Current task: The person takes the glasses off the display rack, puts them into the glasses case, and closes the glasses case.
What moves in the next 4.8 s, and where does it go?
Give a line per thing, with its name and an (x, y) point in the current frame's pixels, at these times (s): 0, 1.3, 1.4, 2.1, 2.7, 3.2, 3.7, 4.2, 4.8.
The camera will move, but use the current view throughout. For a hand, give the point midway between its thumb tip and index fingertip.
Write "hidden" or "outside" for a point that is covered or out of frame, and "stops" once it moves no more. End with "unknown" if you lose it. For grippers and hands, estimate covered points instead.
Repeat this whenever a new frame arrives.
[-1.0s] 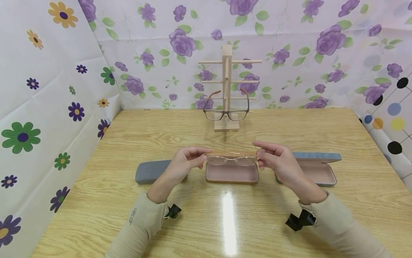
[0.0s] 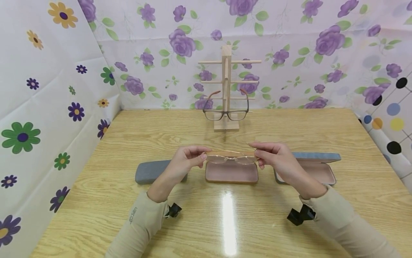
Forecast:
thin gold wire-frame glasses: (231, 158) (231, 160) (231, 160) (231, 161) (231, 163) (231, 164) (231, 166) (232, 168) (231, 169)
left hand: (207, 153) (207, 153) (207, 153) (207, 155) (206, 158) (206, 164) (209, 165) stops
right hand: (248, 147) (246, 152) (246, 152) (245, 155) (249, 161) (251, 164) (251, 166) (249, 168) (248, 168)

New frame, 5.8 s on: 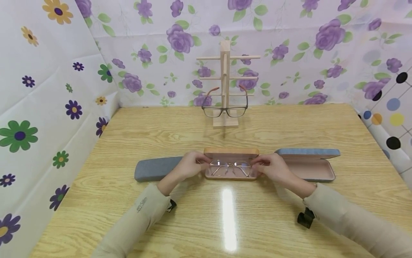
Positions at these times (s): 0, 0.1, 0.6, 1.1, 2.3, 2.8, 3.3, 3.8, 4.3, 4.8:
left hand: (208, 163) (208, 162) (203, 157) (207, 147) (210, 150) (210, 154) (210, 156) (209, 158) (208, 162) (208, 163)
right hand: (249, 164) (250, 163) (253, 154) (250, 147) (247, 151) (247, 154) (247, 156) (247, 159) (246, 163) (247, 163)

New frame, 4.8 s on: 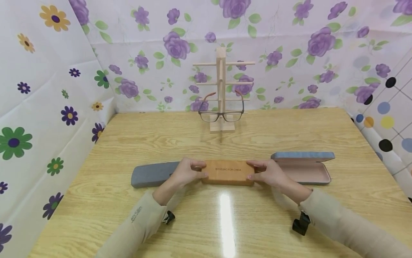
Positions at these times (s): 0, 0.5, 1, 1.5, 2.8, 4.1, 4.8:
left hand: (205, 168) (199, 149) (196, 134) (194, 122) (197, 110) stops
right hand: (244, 167) (246, 152) (246, 130) (245, 120) (240, 108) stops

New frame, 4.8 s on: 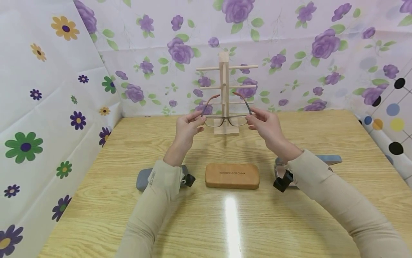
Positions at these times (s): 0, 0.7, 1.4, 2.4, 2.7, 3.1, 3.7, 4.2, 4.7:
dark-framed glasses with orange temples: (226, 120) (226, 123) (229, 128) (233, 137) (233, 142) (232, 146) (232, 155) (231, 160) (231, 161)
left hand: (202, 115) (201, 118) (203, 121) (205, 129) (205, 132) (203, 137) (202, 145) (203, 150) (205, 151)
right hand: (245, 111) (245, 114) (249, 119) (255, 130) (256, 134) (255, 139) (255, 149) (256, 153) (255, 154)

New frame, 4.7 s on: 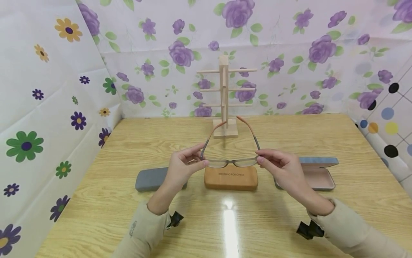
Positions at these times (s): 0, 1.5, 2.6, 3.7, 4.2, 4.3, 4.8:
left hand: (204, 152) (208, 155) stops

